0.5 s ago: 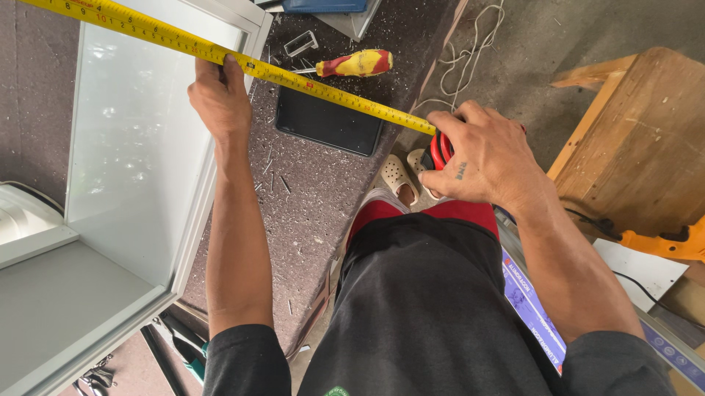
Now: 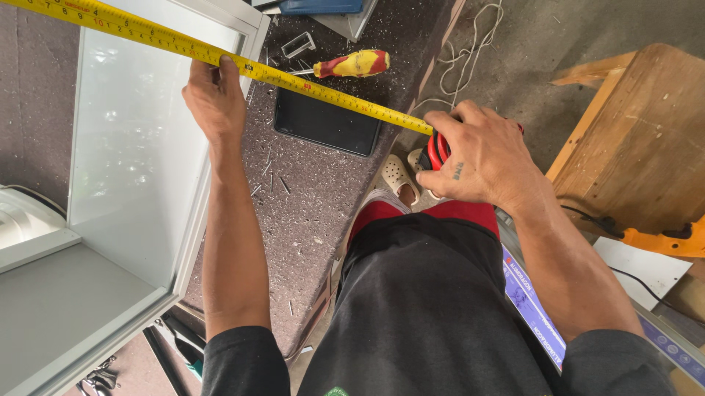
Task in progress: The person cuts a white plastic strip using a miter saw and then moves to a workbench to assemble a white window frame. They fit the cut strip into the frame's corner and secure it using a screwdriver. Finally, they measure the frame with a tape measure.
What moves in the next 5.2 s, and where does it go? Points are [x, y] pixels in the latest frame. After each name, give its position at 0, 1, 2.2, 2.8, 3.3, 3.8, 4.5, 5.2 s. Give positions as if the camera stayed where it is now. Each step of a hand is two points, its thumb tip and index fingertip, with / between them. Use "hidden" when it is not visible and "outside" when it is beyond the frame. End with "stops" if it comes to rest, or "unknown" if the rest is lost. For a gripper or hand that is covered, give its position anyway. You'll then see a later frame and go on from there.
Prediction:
red and black tape measure with yellow blade: [438, 150] [438, 150] [530, 218] [526, 241] [453, 201] [337, 153] [352, 74] [241, 55]
left hand: [222, 56]/[225, 61] [221, 55]/[226, 62] [256, 108]/[244, 99] outside outside outside [148, 300]/[154, 297] [169, 300]/[167, 306]
right hand: [429, 180]/[432, 118] [430, 181]/[430, 117] [539, 220]/[527, 166] [556, 212]/[543, 157] [470, 194]/[463, 137] [338, 175]/[331, 115] [418, 59]/[372, 7] [321, 13]/outside

